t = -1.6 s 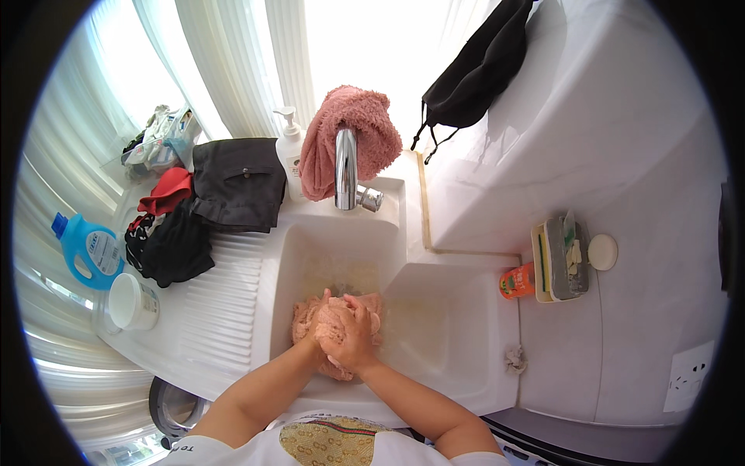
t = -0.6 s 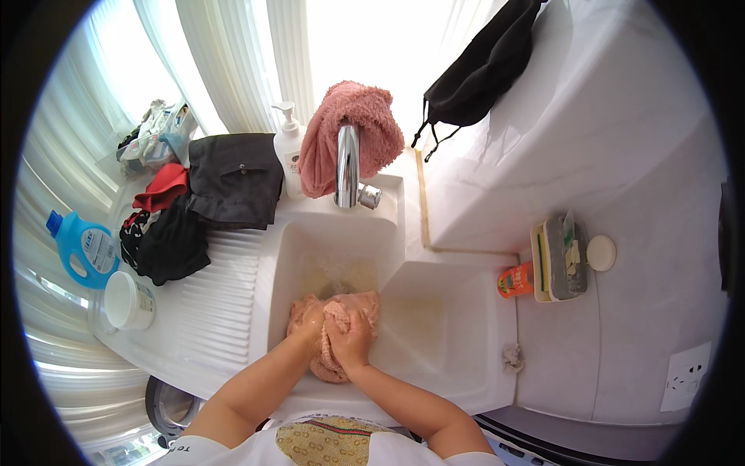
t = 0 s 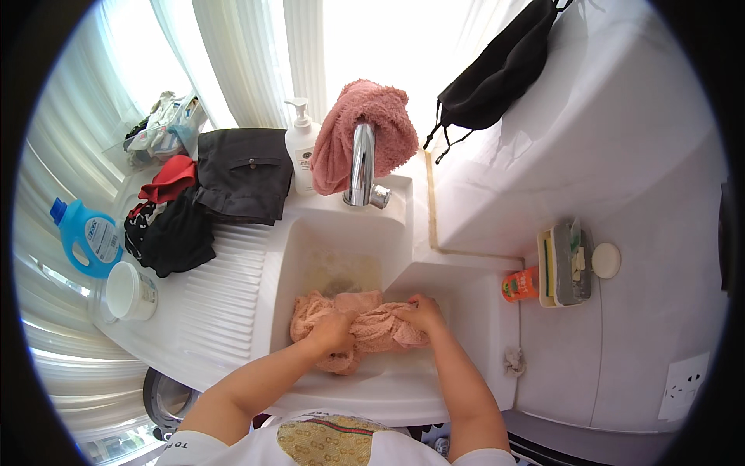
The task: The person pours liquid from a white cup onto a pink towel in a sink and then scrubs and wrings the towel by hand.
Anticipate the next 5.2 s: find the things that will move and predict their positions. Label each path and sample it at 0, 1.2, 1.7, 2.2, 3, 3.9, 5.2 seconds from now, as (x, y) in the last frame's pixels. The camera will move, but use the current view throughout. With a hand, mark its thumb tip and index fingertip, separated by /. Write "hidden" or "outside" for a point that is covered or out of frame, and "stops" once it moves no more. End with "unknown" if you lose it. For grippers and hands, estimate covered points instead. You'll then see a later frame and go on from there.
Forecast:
wet peach-pink towel: (355, 329) (340, 319) (340, 323) (341, 298) (339, 315) (343, 321) (341, 322)
left hand: (351, 339)/(352, 312) (342, 283)/(358, 289) (342, 287)/(347, 297) (330, 272)/(315, 270) (328, 270)/(339, 270) (324, 281)/(336, 293) (326, 269)/(337, 277)
right hand: (392, 313)/(411, 299) (338, 309)/(353, 290) (355, 296)/(362, 293) (352, 264)/(360, 258) (335, 288)/(342, 272) (322, 299)/(336, 310) (337, 298)/(337, 295)

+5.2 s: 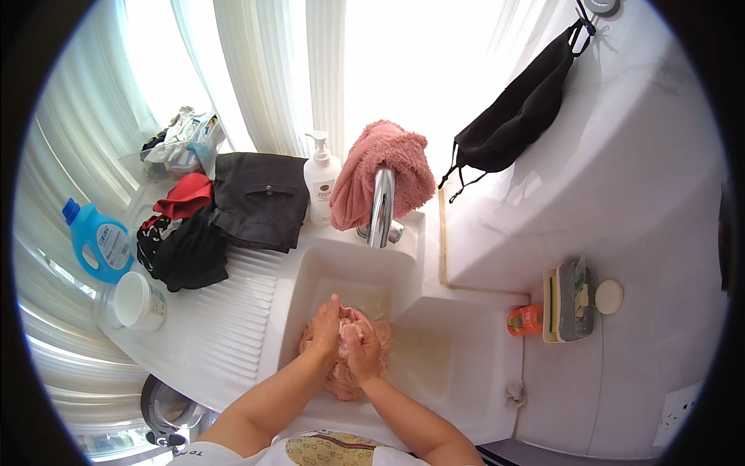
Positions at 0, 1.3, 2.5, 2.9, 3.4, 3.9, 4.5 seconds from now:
wet peach-pink towel: (348, 349) (347, 340) (350, 354) (350, 355) (357, 352) (373, 337) (387, 348)
left hand: (336, 298)/(346, 306) (339, 303)/(334, 297) (336, 319)/(346, 323) (333, 311)/(343, 316) (347, 298)/(362, 311) (343, 305)/(361, 306) (371, 359)/(382, 329)
right hand: (345, 327)/(345, 324) (360, 312)/(362, 289) (332, 331)/(339, 327) (335, 326)/(342, 331) (371, 324)/(381, 308) (419, 335)/(411, 307) (457, 342)/(435, 319)

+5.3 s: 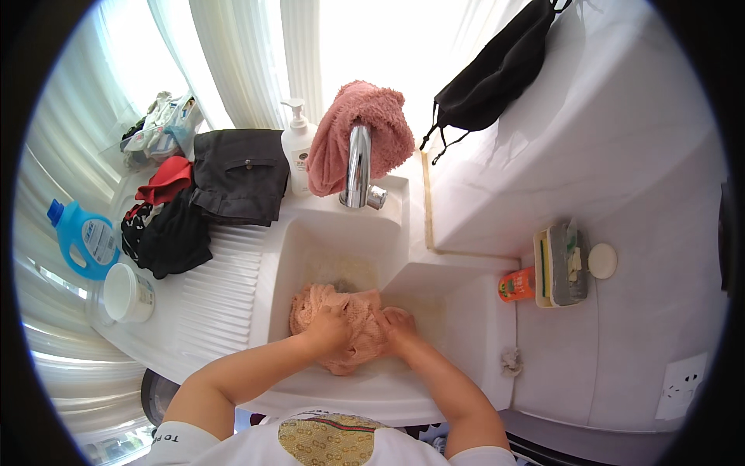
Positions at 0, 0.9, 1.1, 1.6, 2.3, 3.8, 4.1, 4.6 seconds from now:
wet peach-pink towel: (352, 326) (349, 326) (351, 325) (368, 324) (346, 321) (345, 324) (343, 327) (356, 327)
left hand: (345, 354)/(338, 333) (322, 329)/(332, 304) (321, 298)/(327, 290) (343, 322)/(357, 306) (331, 277)/(336, 285) (336, 288)/(344, 291) (339, 294)/(350, 296) (337, 303)/(340, 287)
right hand: (382, 340)/(383, 319) (377, 334)/(381, 312) (402, 320)/(392, 302) (430, 300)/(409, 295) (338, 298)/(347, 286) (348, 290)/(351, 291) (339, 294)/(344, 290) (396, 322)/(404, 311)

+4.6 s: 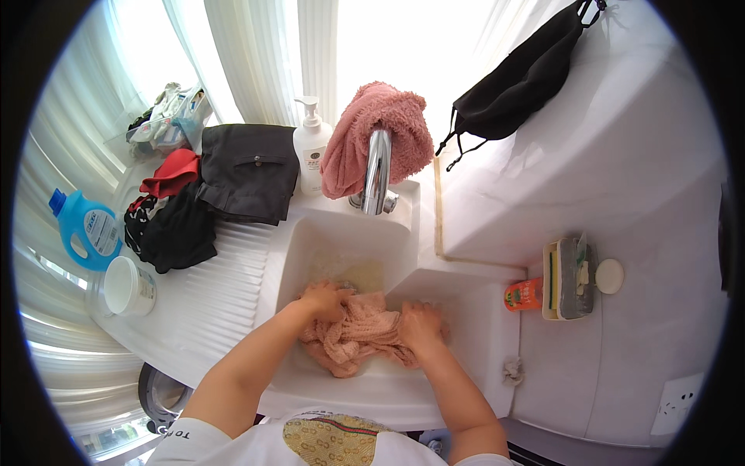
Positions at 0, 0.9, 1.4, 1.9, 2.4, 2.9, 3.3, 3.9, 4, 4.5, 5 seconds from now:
wet peach-pink towel: (359, 330) (369, 325) (356, 329) (356, 321) (356, 325) (359, 323) (360, 324) (352, 331) (350, 333) (379, 331) (351, 309)
left hand: (341, 305)/(344, 289) (330, 338)/(328, 297) (352, 341)/(350, 311) (320, 280)/(333, 281) (342, 282)/(356, 294) (332, 296)/(342, 303) (334, 294)/(344, 305) (352, 296)/(350, 306) (365, 302)/(364, 296) (339, 334)/(340, 317) (326, 275)/(323, 261)
right hand: (399, 326)/(408, 315) (417, 318)/(419, 313) (399, 325)/(402, 310) (323, 311)/(340, 294) (351, 294)/(355, 295) (319, 324)/(323, 316) (328, 318)/(330, 313) (358, 305)/(361, 284) (353, 328)/(349, 305) (443, 341)/(432, 326) (355, 309)/(371, 276)

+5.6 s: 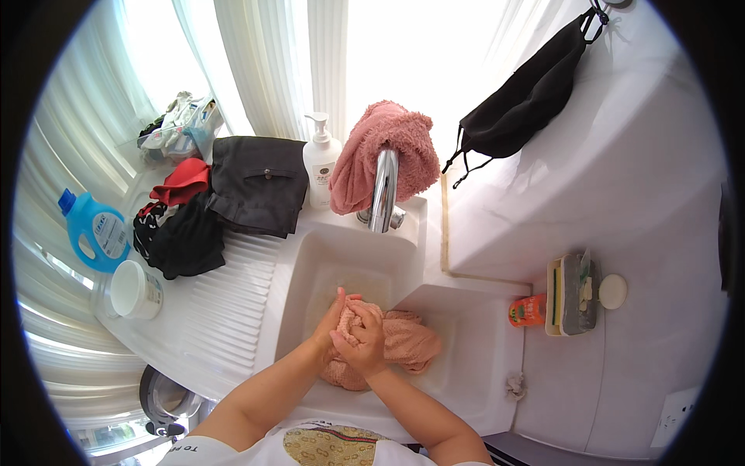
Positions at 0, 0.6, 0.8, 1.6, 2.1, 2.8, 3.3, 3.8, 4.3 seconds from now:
left hand: (344, 293)/(359, 297) (346, 301)/(357, 312) (353, 302)/(359, 317) (347, 304)/(360, 312) (357, 350)/(353, 319) (371, 321)/(376, 304) (353, 356)/(367, 333) (344, 304)/(339, 301) (343, 292)/(352, 290)
right hand: (350, 321)/(356, 314) (344, 325)/(352, 321) (362, 311)/(364, 311) (357, 312)/(360, 310) (401, 325)/(407, 305) (376, 341)/(373, 293) (400, 348)/(393, 323) (377, 298)/(380, 315) (339, 336)/(342, 306)

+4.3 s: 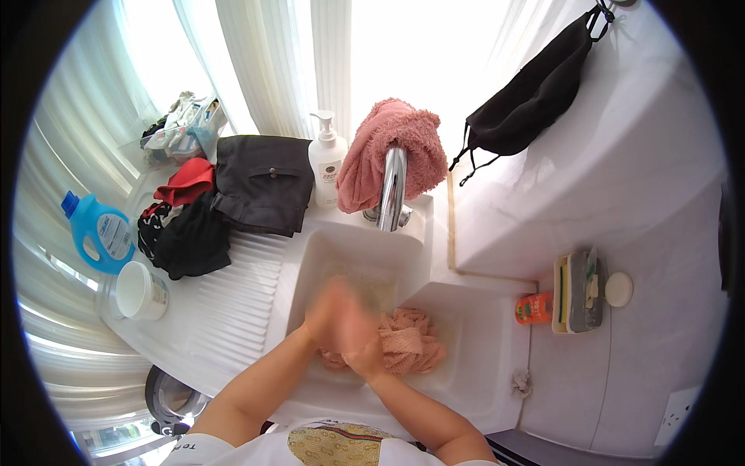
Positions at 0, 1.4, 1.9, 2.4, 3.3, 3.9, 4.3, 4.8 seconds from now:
left hand: (348, 290)/(357, 288) (342, 305)/(352, 310) (353, 347)/(348, 313) (357, 318)/(359, 294) (353, 298)/(364, 305) (346, 302)/(359, 305) (350, 304)/(359, 308) (341, 361)/(348, 313)
right hand: (343, 335)/(346, 305) (339, 323)/(345, 329) (397, 332)/(404, 310) (392, 318)/(390, 286) (365, 310)/(369, 303) (335, 318)/(343, 312) (351, 310)/(361, 311) (369, 358)/(367, 337)

